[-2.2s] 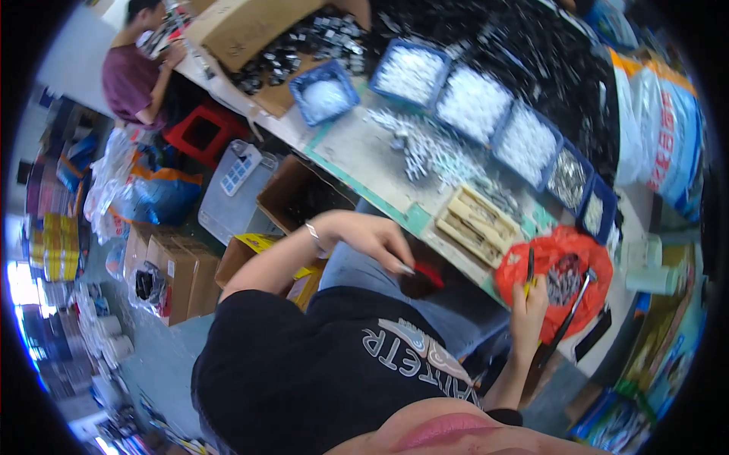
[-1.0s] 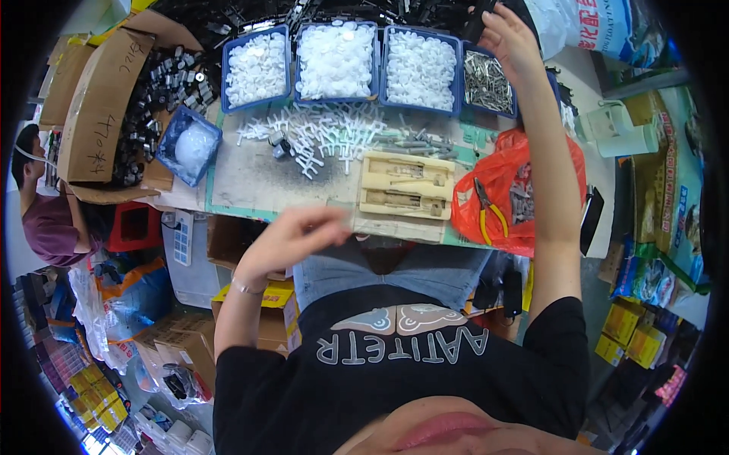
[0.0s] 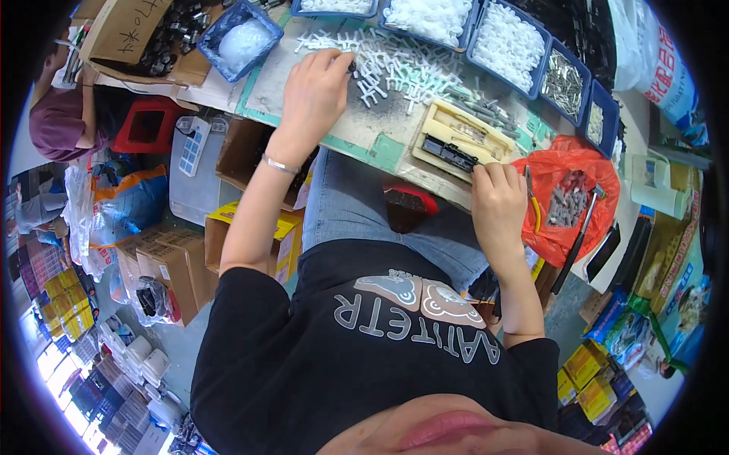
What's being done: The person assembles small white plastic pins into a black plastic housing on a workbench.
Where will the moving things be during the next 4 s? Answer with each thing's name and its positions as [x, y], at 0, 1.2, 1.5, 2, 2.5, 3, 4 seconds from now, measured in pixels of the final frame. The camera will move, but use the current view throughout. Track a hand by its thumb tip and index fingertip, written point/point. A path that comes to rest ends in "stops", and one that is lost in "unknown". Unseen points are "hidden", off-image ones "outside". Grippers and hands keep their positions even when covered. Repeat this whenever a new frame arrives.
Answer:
black plastic housing base: [451, 155] hidden hidden [460, 158] [459, 157] [471, 166] [471, 166]
small silver motor: [351, 66] [427, 119] [412, 110] [437, 147] [432, 147] [439, 146] [439, 146]
small silver motor: hidden [410, 118] [385, 123] stops
left hand: [343, 75]/[351, 56] [415, 126]/[414, 107] [400, 133]/[394, 115] [433, 158]/[437, 147] [410, 157]/[429, 149] [510, 71]/[510, 66] [543, 62]/[534, 63]
right hand: [478, 183]/[477, 173] [426, 134]/[428, 106] [414, 121]/[413, 103] [472, 184]/[478, 176] [467, 186]/[475, 182] [564, 106]/[570, 99] [569, 94]/[571, 97]

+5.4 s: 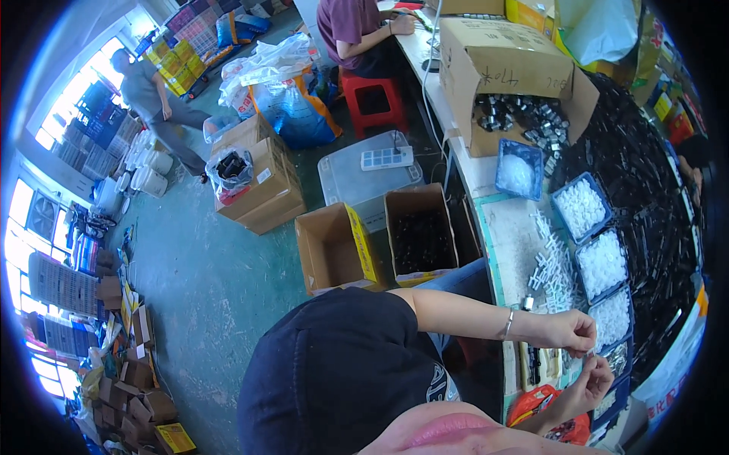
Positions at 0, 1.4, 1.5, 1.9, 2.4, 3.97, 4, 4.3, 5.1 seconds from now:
small white plastic gear: [591, 350] [569, 355] [569, 356] [537, 367] [532, 346] stops
small white plastic gear: hidden hidden hidden hidden hidden [592, 309] [588, 321] [575, 349] [511, 375]
thin metal pin: hidden [571, 359] [571, 360] [535, 369] hidden hidden hidden hidden hidden
thin metal pin: hidden hidden hidden hidden hidden [599, 356] [599, 352] [588, 357] [519, 377]
left hand: [592, 348]/[586, 349] [567, 346]/[568, 349] [566, 347]/[567, 348] [522, 365]/[531, 368] [514, 342]/[532, 339] [599, 308]/[595, 307] [595, 319]/[591, 320] [583, 343]/[580, 347] [508, 374]/[519, 376]
right hand: [593, 361]/[591, 371] [569, 365]/[571, 376] [568, 366]/[569, 376] [534, 373]/[534, 370] [529, 355]/[533, 355] [601, 363]/[602, 367] [598, 358]/[600, 364] [584, 362]/[582, 375] [515, 383]/[519, 381]

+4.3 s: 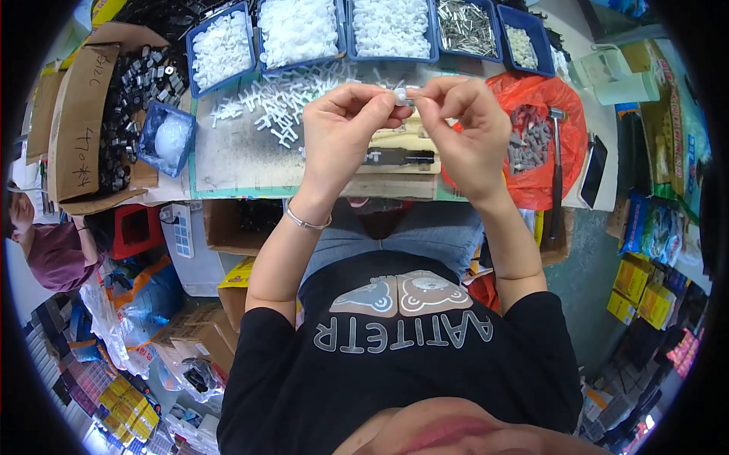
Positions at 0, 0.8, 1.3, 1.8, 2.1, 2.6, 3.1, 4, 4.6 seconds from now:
small white plastic gear: [401, 96] [404, 194] [384, 160] stops
thin metal pin: [411, 94] [406, 195] hidden hidden hidden hidden hidden hidden hidden
thin metal pin: hidden hidden hidden hidden hidden hidden [471, 51] [415, 122] [418, 129]
left hand: [386, 94]/[392, 98] [397, 208]/[402, 199] [390, 192]/[386, 171] [374, 186]/[363, 157] [370, 162]/[360, 145] [226, 58]/[218, 60] [257, 53]/[253, 51] [393, 129]/[395, 101] [401, 134]/[406, 114]
right hand: [418, 103]/[440, 111] [412, 204]/[413, 196] [395, 166]/[395, 162] [425, 145]/[419, 131] [481, 30]/[484, 19] [468, 35]/[473, 36] [476, 48]/[479, 49] [416, 135]/[434, 143] [426, 143]/[441, 153]

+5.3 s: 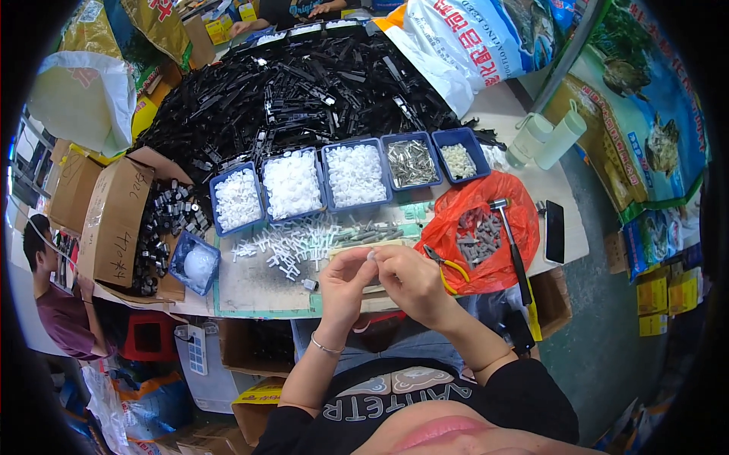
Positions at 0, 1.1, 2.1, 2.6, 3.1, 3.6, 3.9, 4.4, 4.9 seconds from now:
small white plastic gear: [371, 256] [383, 259] [380, 280] [373, 281] [374, 281] [375, 281] [370, 282] [370, 282] hidden
left hand: [370, 264]/[368, 250] [377, 266]/[369, 240] [363, 299]/[364, 284] [365, 301]/[366, 284] [366, 302]/[370, 285] [371, 306]/[373, 290] [374, 308]/[375, 292] [317, 271]/[316, 259] [346, 274]/[347, 263]
right hand: [380, 269]/[387, 268] [392, 266]/[389, 257] [387, 281]/[389, 279] [381, 283]/[382, 279] [380, 282]/[382, 279] [385, 281]/[382, 277] [379, 288]/[379, 283] [408, 236]/[404, 230] [391, 232]/[388, 227]

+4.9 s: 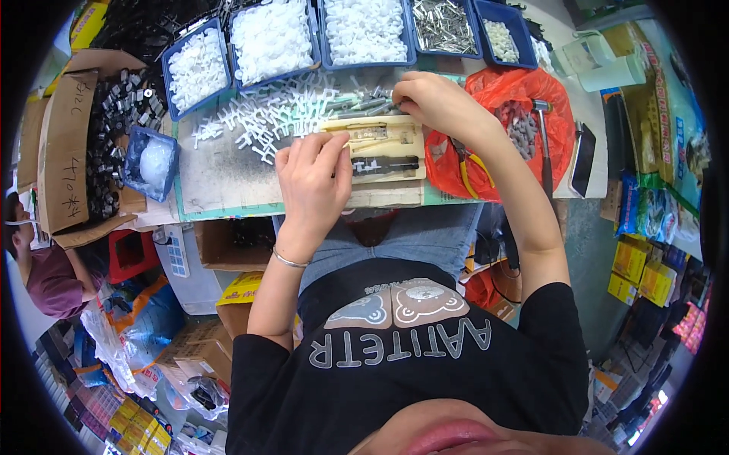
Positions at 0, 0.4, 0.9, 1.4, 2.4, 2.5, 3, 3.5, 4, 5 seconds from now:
gray plastic shaft piece: [395, 100] [402, 93] [394, 140] [391, 171] [382, 170] [382, 167] [376, 172] [379, 143] [365, 141] [379, 179]
white plastic cross pin: hidden hidden hidden hidden [272, 145] [272, 149] [272, 156] [152, 171] [195, 168] [358, 172]
left hand: [343, 153]/[346, 139] [365, 159]/[367, 145] [391, 148]/[390, 131] [378, 152]/[388, 152] [281, 152]/[260, 155] [283, 152]/[264, 153] [275, 155]/[267, 157] [155, 178]/[150, 171] [159, 168]/[161, 164] [342, 174]/[344, 164]
right hand: [406, 102]/[403, 95] [418, 96]/[415, 85] [410, 147]/[403, 135] [393, 183]/[387, 142] [389, 184]/[392, 158] [390, 181]/[392, 155] [383, 180]/[385, 157] [393, 155]/[396, 134] [385, 153]/[386, 130] [393, 198]/[395, 169]

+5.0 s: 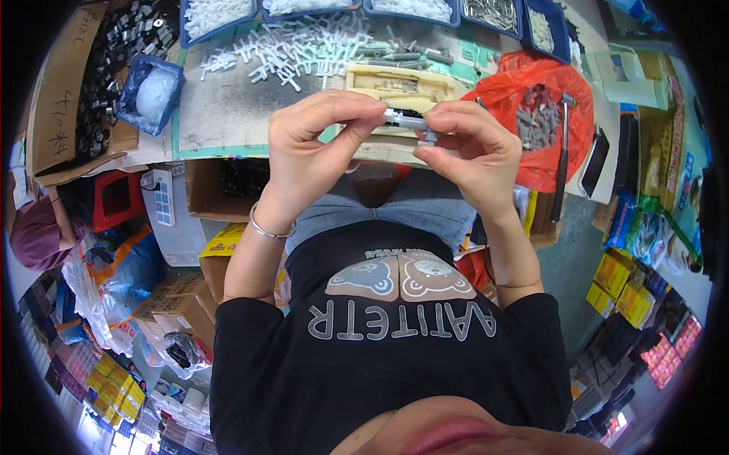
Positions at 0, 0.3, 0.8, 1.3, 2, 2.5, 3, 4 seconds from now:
small black-handled hammer: [564, 154] [564, 154] [564, 154] [564, 154] [564, 154] [564, 154] [566, 141] [564, 171]
black plastic housing cover: hidden hidden hidden hidden hidden outside [382, 72] [408, 118]
gray plastic shaft piece: [419, 125] [439, 123] [425, 122] [429, 121] [429, 121] [429, 121] [429, 121] hidden
white plastic cross pin: [392, 116] [417, 114] [404, 117] [404, 115] [404, 115] [404, 115] [404, 115] hidden
left hand: [372, 117]/[377, 106] [378, 131]/[387, 115] [385, 137]/[394, 121] [378, 86]/[376, 53] outside outside [353, 84]/[369, 57] [389, 130]/[395, 110]
right hand: [423, 152]/[431, 121] [441, 143]/[450, 124] [429, 144]/[433, 124] [474, 127]/[482, 108] [490, 114]/[495, 104] [480, 104]/[481, 96] [566, 108]/[570, 108] [544, 148]/[550, 129]

